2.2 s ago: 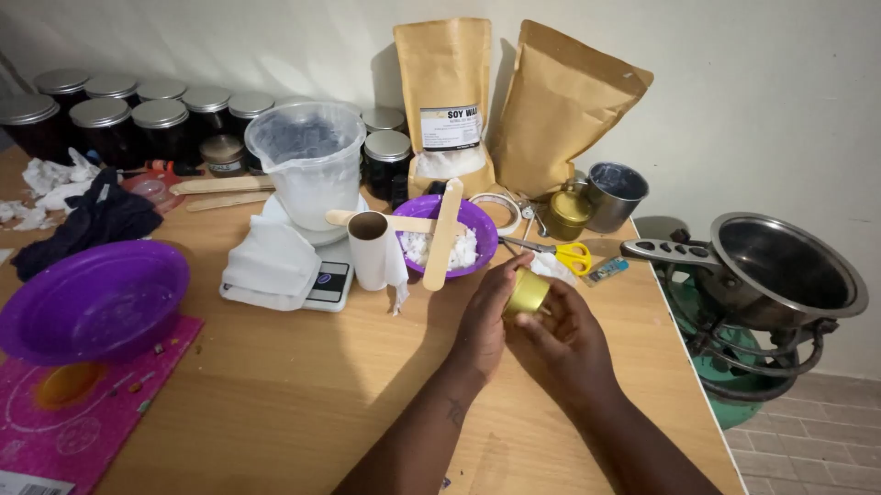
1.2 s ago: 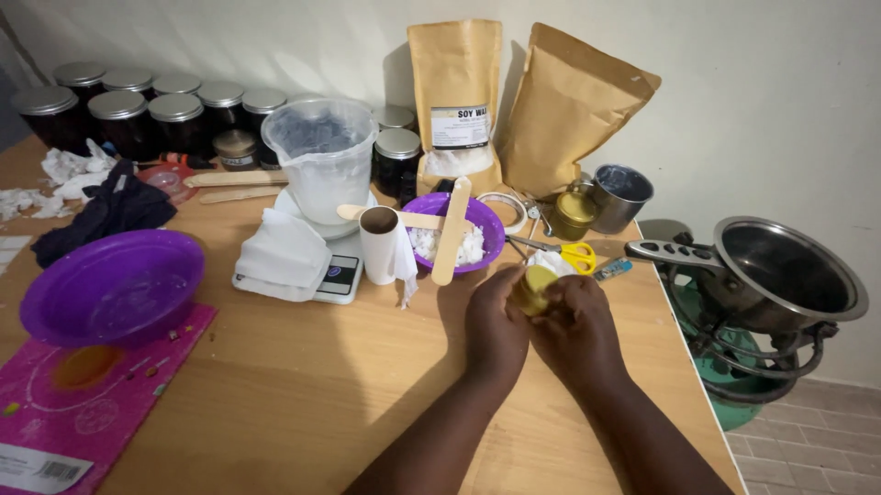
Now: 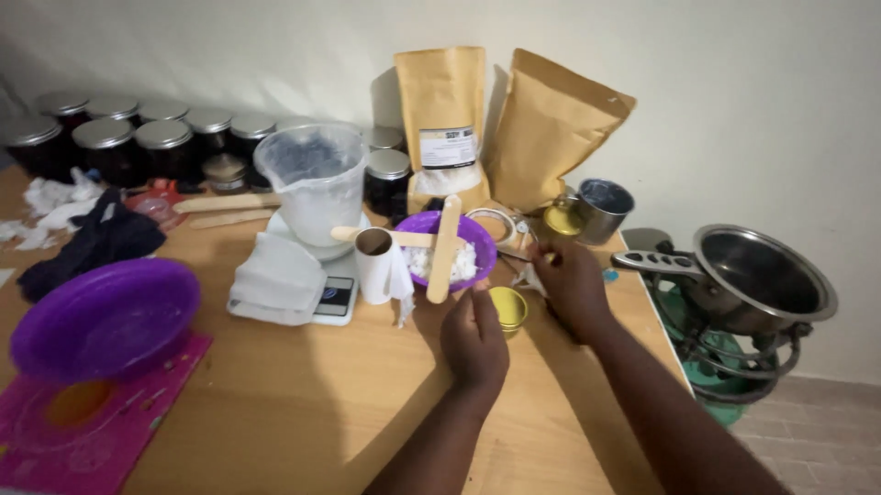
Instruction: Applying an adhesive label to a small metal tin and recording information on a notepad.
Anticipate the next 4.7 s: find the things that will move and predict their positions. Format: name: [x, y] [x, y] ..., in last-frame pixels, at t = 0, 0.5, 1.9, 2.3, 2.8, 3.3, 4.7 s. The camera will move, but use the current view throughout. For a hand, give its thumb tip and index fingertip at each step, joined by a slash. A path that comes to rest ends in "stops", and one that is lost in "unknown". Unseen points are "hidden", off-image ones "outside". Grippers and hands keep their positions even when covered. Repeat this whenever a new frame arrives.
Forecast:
roll of white tape: [490, 224] [486, 220] [567, 322] [574, 326] [576, 320] [570, 325] [544, 304]
left hand: [474, 285]/[493, 312] [472, 284]/[489, 310] [573, 332]/[570, 335] [579, 346]/[575, 357] [577, 343]/[578, 351] [577, 334]/[576, 346] [565, 327]/[583, 330]
right hand: [532, 257]/[535, 253] [502, 247]/[498, 247] [586, 305]/[578, 287] [586, 301]/[583, 284] [590, 303]/[582, 285] [585, 305]/[573, 290] [572, 314]/[567, 311]

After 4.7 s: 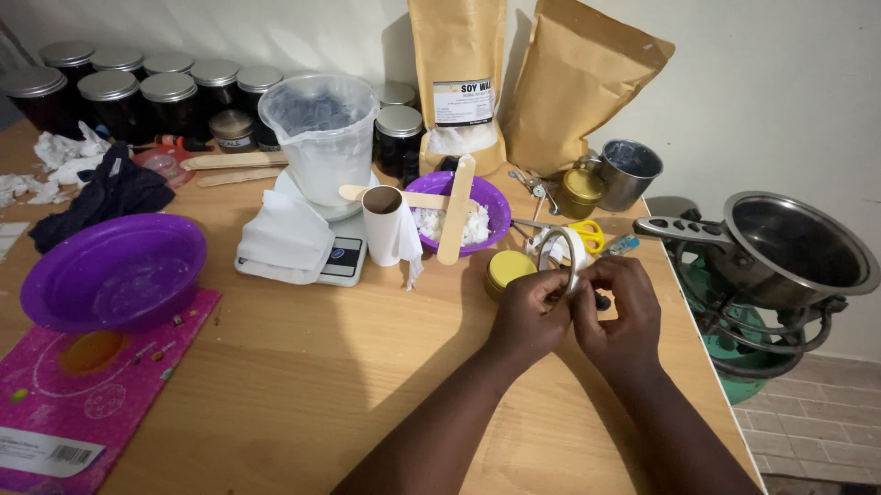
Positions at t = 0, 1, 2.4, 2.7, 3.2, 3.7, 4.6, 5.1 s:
roll of white tape: [557, 263] [558, 261] [557, 280] [568, 279] [570, 289] [589, 312] [575, 350] [579, 361]
left hand: [578, 290]/[598, 293] [565, 296]/[582, 295] [599, 301]/[597, 289] [600, 309]/[603, 305] [587, 302]/[567, 254] [617, 344]/[608, 287] [605, 313]/[588, 271] [619, 342]/[604, 329]
right hand: [586, 276]/[582, 273] [584, 274]/[590, 269] [585, 271]/[588, 270] [605, 268]/[607, 270] [631, 264]/[631, 278] [644, 263]/[643, 270] [664, 282]/[666, 287] [702, 284]/[700, 297]

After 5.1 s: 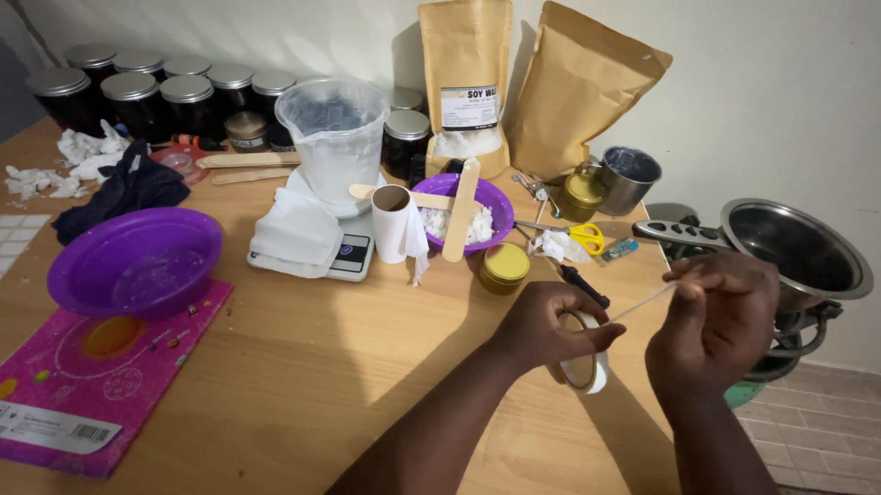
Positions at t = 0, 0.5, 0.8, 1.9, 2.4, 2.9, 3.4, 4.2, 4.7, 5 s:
roll of white tape: [581, 351] [575, 337] [557, 300] [535, 293] [514, 306] [520, 301] [535, 293] stops
yellow-handled scissors: [574, 234] hidden hidden hidden [615, 246] [684, 228] [672, 266] [642, 251] stops
left hand: [619, 334]/[605, 323] [638, 240]/[631, 231] [619, 217]/[619, 222] [588, 219]/[588, 219] [572, 222]/[572, 237] [569, 217]/[579, 236] [584, 205]/[583, 221] [581, 208]/[576, 218] stops
right hand: [696, 274]/[695, 287] [636, 223]/[636, 226] [656, 198]/[637, 205] [609, 261]/[608, 237] [630, 255]/[621, 235] [682, 276]/[686, 218] [725, 297]/[669, 255] [686, 277]/[643, 229] [666, 293]/[636, 233] [668, 286]/[640, 235]

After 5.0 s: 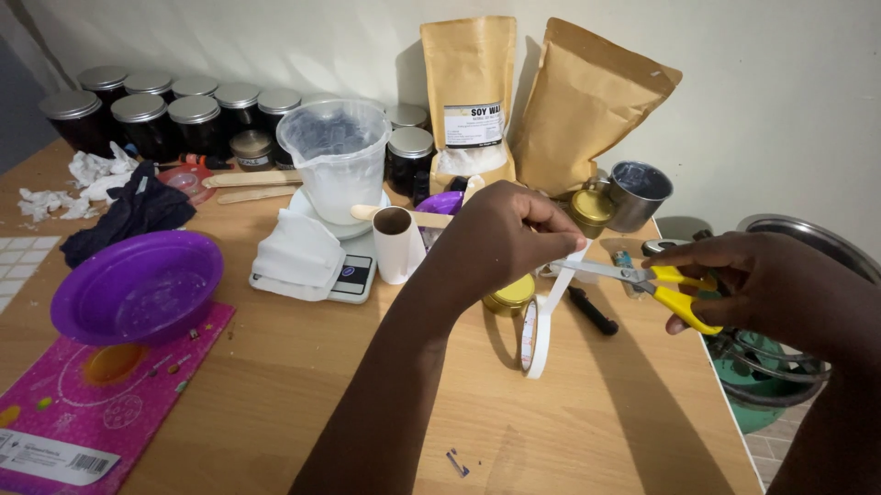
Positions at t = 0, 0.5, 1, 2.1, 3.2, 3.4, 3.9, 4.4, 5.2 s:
roll of white tape: [535, 336] [535, 336] [532, 340] [530, 333] [521, 328] [522, 330] [519, 338] [522, 335] [517, 346]
yellow-handled scissors: [647, 281] [648, 280] [651, 284] [650, 288] [650, 293] [651, 293] [662, 286] [687, 323] [608, 345]
left hand: [583, 243]/[579, 252] [570, 295]/[583, 253] [571, 284]/[577, 249] [560, 282]/[574, 243] [562, 277]/[570, 244] [561, 277]/[570, 245] [556, 267]/[566, 243] [555, 261]/[560, 234] [569, 275]/[569, 245]
right hand: [682, 320]/[650, 263] [691, 312]/[653, 264] [686, 317]/[652, 275] [674, 337]/[657, 290] [686, 329]/[653, 298] [685, 329]/[654, 294] [683, 334]/[663, 283] [749, 359]/[679, 321] [644, 392]/[607, 322]

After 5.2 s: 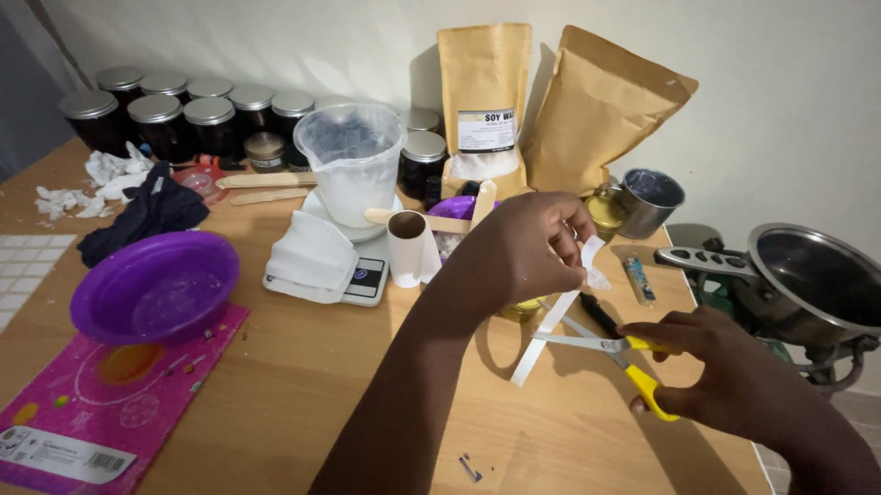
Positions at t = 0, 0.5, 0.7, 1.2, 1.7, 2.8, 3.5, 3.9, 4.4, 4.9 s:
roll of white tape: [533, 352] [537, 359] [538, 367] [574, 394] [525, 334] [574, 391] [578, 387] [536, 371] [554, 376] [542, 362]
yellow-handled scissors: [619, 352] [613, 360] [610, 360] [663, 395] [674, 346] [580, 336] [592, 320] [590, 318] [680, 292] [669, 358]
left hand: [586, 283]/[586, 252] [585, 294]/[598, 266] [584, 298]/[599, 268] [570, 288]/[585, 264] [592, 297]/[608, 274] [590, 300]/[607, 275] [599, 302]/[607, 281] [581, 303]/[587, 274] [586, 302]/[588, 270] [576, 297]/[576, 265]
right hand: [655, 400]/[618, 329] [648, 406]/[605, 333] [642, 407]/[601, 333] [673, 418]/[642, 383] [664, 389]/[644, 351] [547, 357]/[558, 324] [552, 354]/[562, 327] [564, 361]/[567, 321] [656, 331]/[651, 291] [659, 396]/[644, 322]

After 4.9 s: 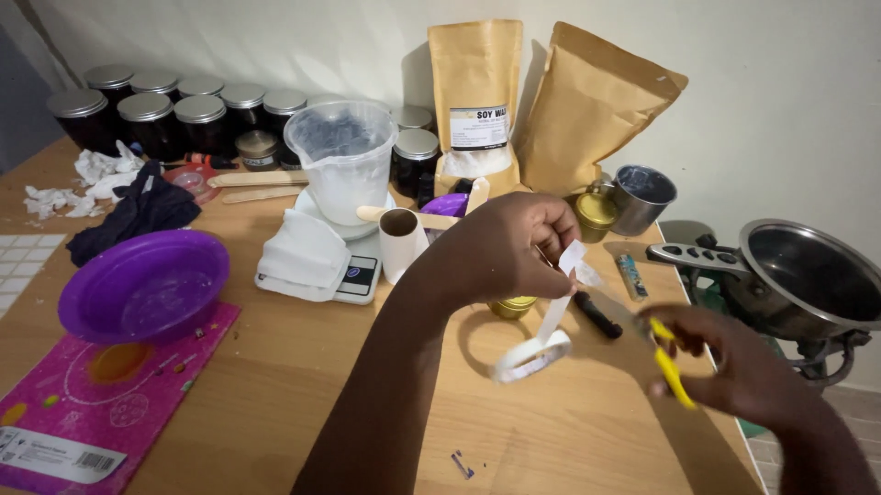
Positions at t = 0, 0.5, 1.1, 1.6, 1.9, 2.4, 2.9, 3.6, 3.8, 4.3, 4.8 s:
roll of white tape: [531, 357] [518, 358] [523, 360] [532, 366] [519, 356] [528, 366] [523, 363] [514, 354] [515, 354] [546, 391] [546, 391]
yellow-handled scissors: [661, 353] [613, 363] [605, 363] [604, 363] [605, 361] [599, 359] [599, 358] [599, 358] [602, 359] [643, 302] [629, 320]
cut strip of white tape: hidden hidden hidden hidden hidden hidden hidden hidden [558, 300] [559, 252] [565, 240]
left hand: [565, 293]/[566, 261] [570, 297]/[565, 267] [570, 298]/[569, 271] [565, 294]/[562, 264] [568, 296]/[566, 268] [575, 300]/[570, 272] [573, 299]/[569, 267] [557, 289]/[561, 265] [562, 287]/[563, 260] [559, 237]/[552, 213] [572, 225]/[550, 207]
right hand: [651, 391]/[636, 318] [641, 403]/[602, 336] [626, 405]/[595, 339] [633, 406]/[596, 343] [636, 402]/[597, 340] [618, 408]/[589, 338] [634, 399]/[589, 338] [630, 387]/[596, 342] [638, 379]/[599, 341] [630, 341]/[655, 322] [666, 343]/[642, 331]

